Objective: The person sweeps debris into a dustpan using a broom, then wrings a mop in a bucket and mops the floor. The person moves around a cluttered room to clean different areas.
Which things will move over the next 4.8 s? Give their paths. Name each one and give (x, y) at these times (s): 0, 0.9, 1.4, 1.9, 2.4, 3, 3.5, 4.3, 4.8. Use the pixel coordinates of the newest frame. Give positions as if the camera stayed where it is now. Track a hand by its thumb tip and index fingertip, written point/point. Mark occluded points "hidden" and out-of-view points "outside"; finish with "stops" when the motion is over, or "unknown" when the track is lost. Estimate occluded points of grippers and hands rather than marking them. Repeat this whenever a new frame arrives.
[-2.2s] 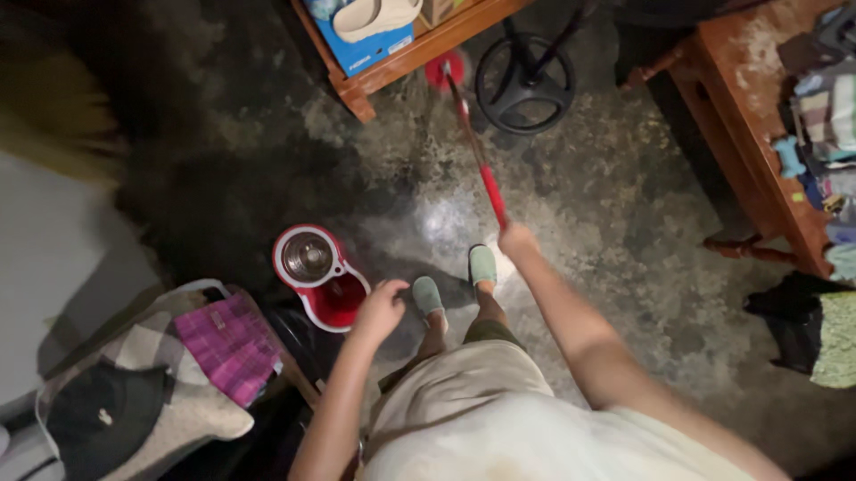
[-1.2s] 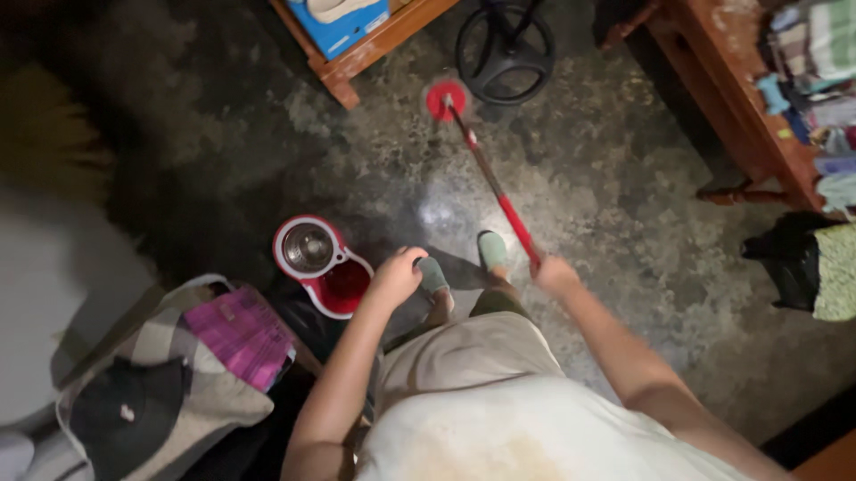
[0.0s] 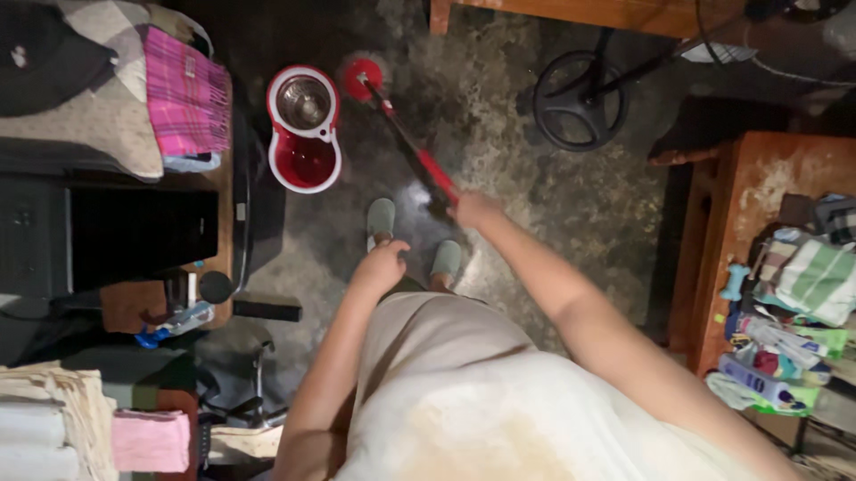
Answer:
red-handled spin mop: (411, 143) (352, 59) (266, 6) (340, 30) outside outside outside outside outside
left hand: (401, 261)/(406, 245) (351, 223)/(352, 212) (308, 79)/(305, 64) (399, 76)/(402, 72) outside outside (337, 43)/(329, 28) (327, 58)/(299, 51) (283, 164)/(268, 159)
right hand: (454, 205)/(453, 191) (349, 28)/(358, 19) (205, 50)/(209, 43) outside (418, 7)/outside outside outside outside outside

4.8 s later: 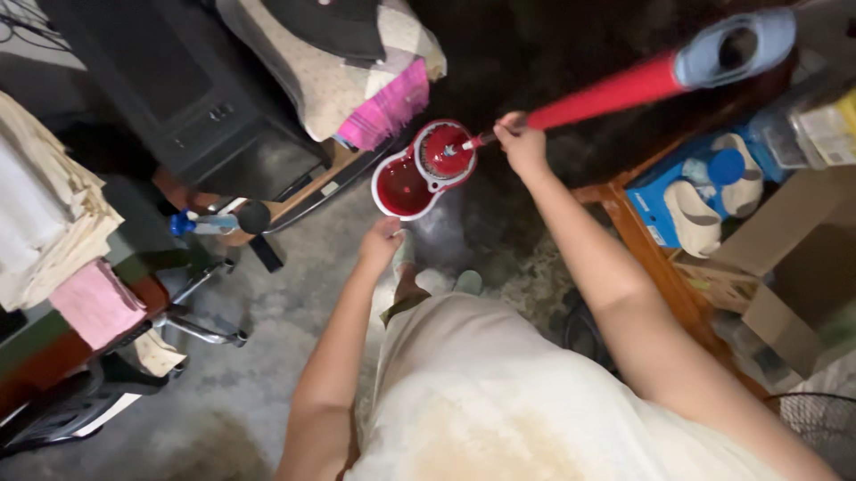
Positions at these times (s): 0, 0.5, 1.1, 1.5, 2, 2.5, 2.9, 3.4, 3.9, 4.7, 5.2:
red-handled spin mop: (532, 122) (518, 136) (466, 126) (475, 134) (492, 101) (469, 114) (446, 119) (458, 102) (425, 105) (413, 64) (416, 59)
left hand: (403, 233)/(396, 218) (365, 211)/(363, 197) (378, 213)/(377, 200) (385, 207)/(383, 196) (386, 212)/(382, 201) (374, 213)/(369, 203) (399, 181)/(389, 150) (470, 112)/(458, 57) (431, 113)/(414, 66) (385, 131)/(378, 115) (384, 134)/(379, 120)
right hand: (497, 126)/(502, 127) (487, 136)/(495, 130) (441, 131)/(446, 126) (453, 142)/(453, 136) (461, 107)/(465, 111) (445, 125)/(456, 112) (456, 122)/(448, 94) (448, 133)/(459, 103) (421, 129)/(421, 100) (405, 51)/(411, 29) (416, 66)/(423, 20)

